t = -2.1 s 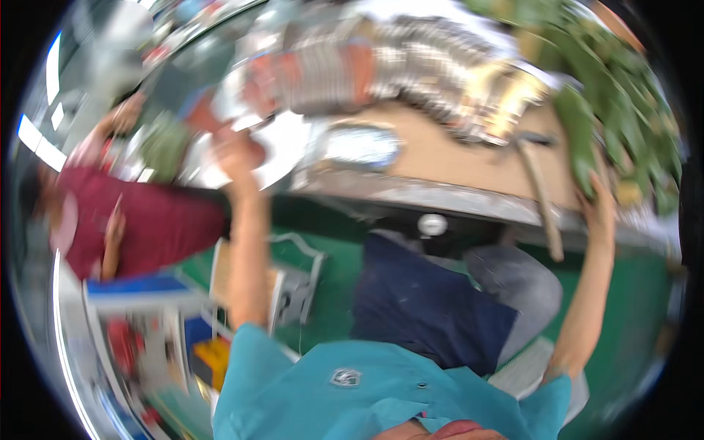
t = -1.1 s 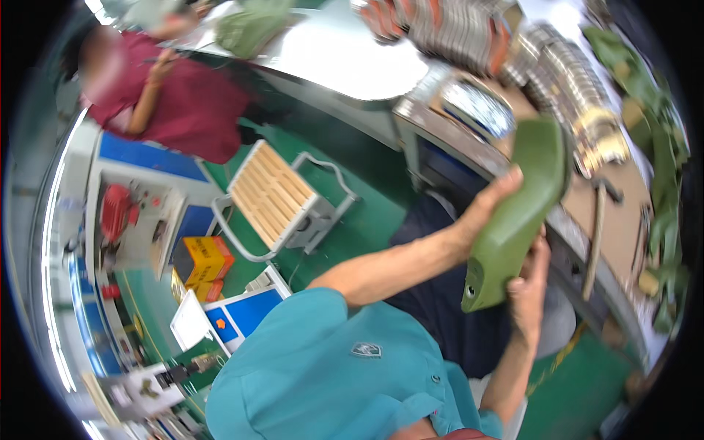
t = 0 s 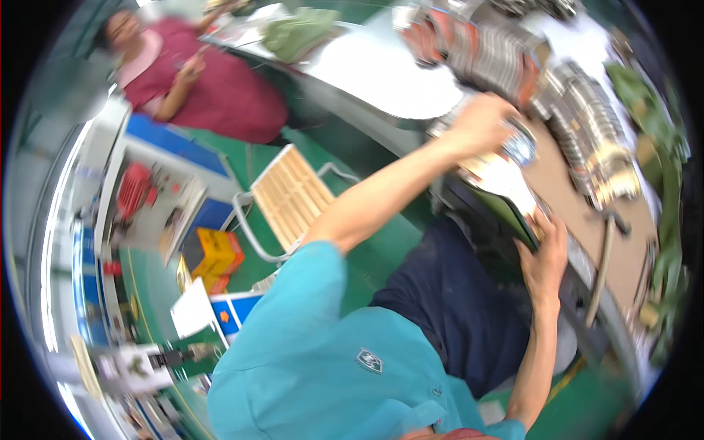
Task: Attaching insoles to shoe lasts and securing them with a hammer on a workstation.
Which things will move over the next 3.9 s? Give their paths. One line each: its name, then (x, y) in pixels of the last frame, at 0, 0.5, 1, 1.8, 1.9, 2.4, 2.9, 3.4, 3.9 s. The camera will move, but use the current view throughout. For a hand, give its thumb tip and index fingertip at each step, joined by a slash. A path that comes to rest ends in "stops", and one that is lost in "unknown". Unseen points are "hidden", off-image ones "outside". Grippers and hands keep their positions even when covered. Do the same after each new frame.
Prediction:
wooden-handled hammer: (605, 253) (605, 253) (605, 253) (629, 271) (625, 275) (617, 295) (660, 301) (648, 297) (636, 294)
green shoe last: (500, 211) (492, 214) hidden hidden hidden hidden hidden (535, 244) (534, 245)
cream and orange insole: (500, 181) (490, 177) (482, 165) (486, 173) (488, 172) (520, 212) (465, 169) (473, 174) (467, 175)
left hand: (504, 137)/(507, 124) (516, 126)/(512, 118) (544, 212)/(544, 205) (541, 230)/(541, 225) (543, 234)/(542, 225) (520, 238)/(538, 206) (517, 240)/(534, 204) (509, 235)/(526, 206) (508, 235)/(523, 204)
right hand: (521, 241)/(539, 213) (521, 241)/(537, 210) (571, 250)/(596, 226) (593, 324)/(617, 300) (581, 326)/(608, 302) (583, 335)/(602, 315) (608, 355)/(637, 335) (606, 358)/(620, 340) (596, 338)/(618, 318)

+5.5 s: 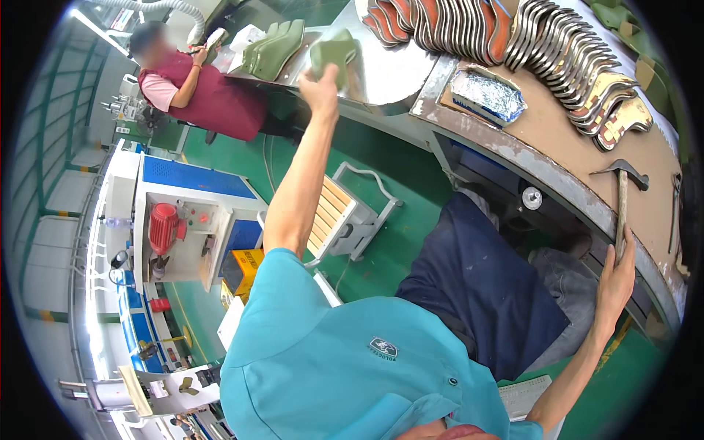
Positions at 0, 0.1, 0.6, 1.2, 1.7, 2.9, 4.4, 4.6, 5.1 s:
wooden-handled hammer: (623, 200) (626, 202) (629, 202) (625, 196) (629, 204) (629, 220) stops
green shoe last: (333, 57) (350, 58) (352, 56) (309, 54) stops
cream and orange insole: hidden hidden hidden (610, 104) (612, 84) (629, 164) (619, 198) (610, 212) (621, 194)
cream insole with red patches: (624, 121) (624, 121) (624, 121) (624, 121) (638, 118) (635, 152) stops
left hand: (325, 58)/(306, 57) (357, 73)/(343, 65) (355, 65)/(348, 53) (440, 28)/(441, 13) (616, 135)/(607, 115) (596, 131)/(612, 115) (581, 170)/(593, 155) (579, 176)/(591, 160) (591, 173)/(611, 152)
right hand: (615, 248)/(627, 226) (618, 252)/(630, 230) (619, 254)/(634, 232) (608, 258)/(626, 229) (601, 259)/(623, 237) unknown

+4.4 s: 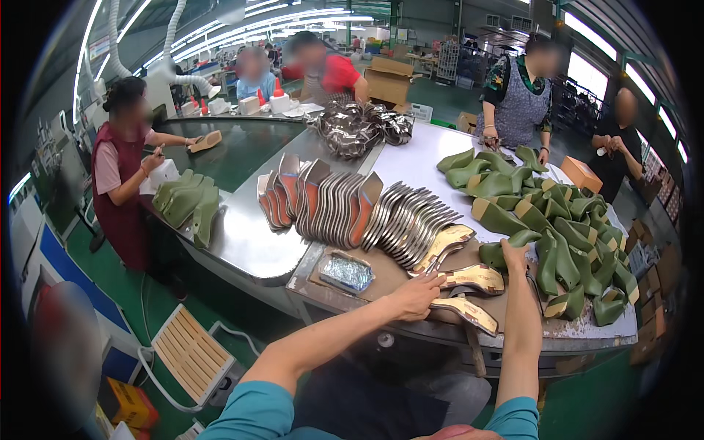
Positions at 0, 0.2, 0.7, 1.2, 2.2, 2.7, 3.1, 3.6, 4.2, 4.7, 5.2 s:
cream and orange insole: (464, 312) (458, 325) (460, 309) (366, 264) (348, 314) (338, 319) (342, 316) (340, 316) (358, 319) (327, 305) (327, 305)
green shoe last: (506, 249) (504, 249) (538, 246) (374, 325) (352, 336) (339, 339) (342, 333) (343, 336) (358, 335) (370, 337) (383, 339)
left hand: (424, 307)/(433, 293) (424, 312)/(432, 297) (432, 306)/(445, 286) (357, 320)/(388, 314) (310, 300)/(300, 282) (344, 279)/(341, 274) (344, 268)/(338, 263) (345, 265)/(348, 260) (389, 290)/(393, 277) (396, 313)/(400, 297) (397, 315)/(401, 313)
right hand: (500, 242)/(530, 243) (497, 240)/(527, 245) (552, 237)/(534, 235) (374, 346)/(391, 313) (394, 342)/(390, 328) (376, 346)/(379, 327) (377, 342)/(382, 324) (377, 344)/(382, 325) (381, 343)/(392, 322) (397, 325)/(391, 319) (417, 326)/(408, 320)

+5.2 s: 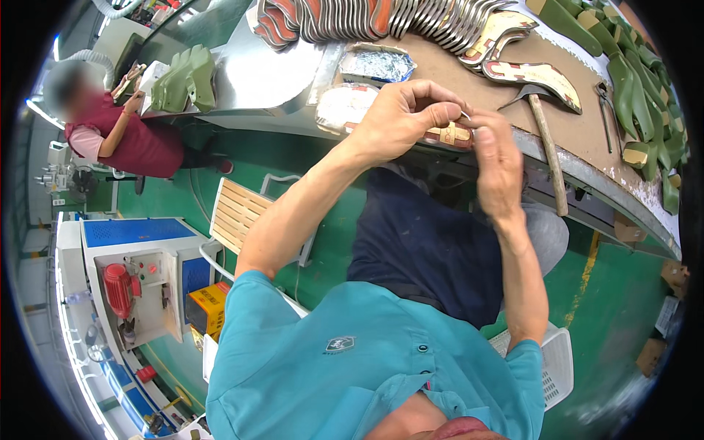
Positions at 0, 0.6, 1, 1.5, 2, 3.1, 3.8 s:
wooden-handled hammer: (544, 134) (552, 123) (577, 138) (574, 141) (572, 146) (618, 119) (516, 155)
green shoe last: (440, 148) (447, 151) (451, 153) (455, 153) hidden hidden hidden
left hand: (455, 112)/(460, 109) (458, 124)/(455, 118) (457, 126)/(452, 122) (456, 134)/(456, 127) (450, 149)/(450, 119) (432, 154)/(428, 116) (439, 153)/(435, 116)
right hand: (485, 129)/(472, 120) (563, 162)/(568, 134) (570, 193)/(582, 163) (570, 217)/(591, 176) (559, 220)/(578, 180) (600, 209)/(616, 176) (527, 211)/(540, 178)

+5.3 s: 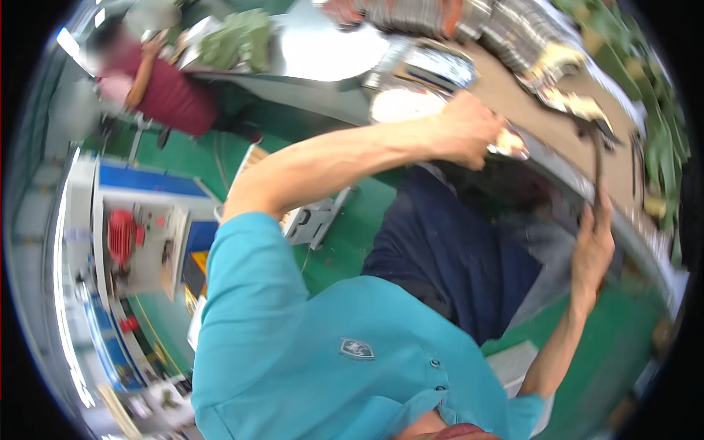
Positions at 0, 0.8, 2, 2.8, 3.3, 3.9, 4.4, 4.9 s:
wooden-handled hammer: (598, 165) (614, 184) stops
cream and orange insole: hidden hidden outside (445, 57) (464, 66) (490, 80) (437, 110) (429, 114)
green shoe last: (663, 208) (663, 208) (663, 208) (680, 227) (538, 192) (503, 130) (453, 144) (446, 146)
left hand: (474, 154)/(487, 124) (301, 52)/(278, 52) outside (433, 54)/(440, 50) (531, 131)/(554, 155) (424, 43)/(464, 30) (391, 101)/(389, 80) (393, 106)/(397, 95)

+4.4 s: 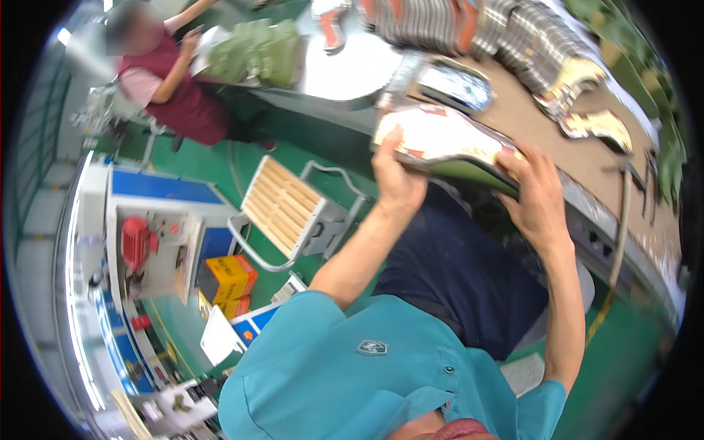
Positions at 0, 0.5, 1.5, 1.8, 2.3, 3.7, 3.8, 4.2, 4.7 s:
wooden-handled hammer: (625, 209) (625, 209) (625, 209) (625, 209) (625, 209) (659, 220) (635, 197) (627, 205) (621, 205)
cream and orange insole: (445, 136) (438, 139) (447, 128) (448, 127) (465, 136) (428, 131) (431, 131) (492, 155) (496, 157)
green shoe last: (462, 173) (450, 176) (454, 165) (459, 163) (459, 165) (517, 185) stops
left hand: (397, 129)/(395, 103) (399, 132)/(404, 117) (460, 83)/(454, 75) (460, 63)/(460, 59) (489, 93)/(479, 85) (519, 164)/(519, 157) (519, 166)/(519, 158) (497, 177)/(506, 138) (497, 181)/(502, 142)
right hand: (505, 192)/(505, 156) (503, 188)/(504, 153) (499, 188)/(497, 149) (498, 187)/(496, 146) (500, 187)/(497, 148) (628, 276)/(651, 234) (604, 255)/(622, 218) (618, 257)/(632, 222) (613, 265)/(627, 228)

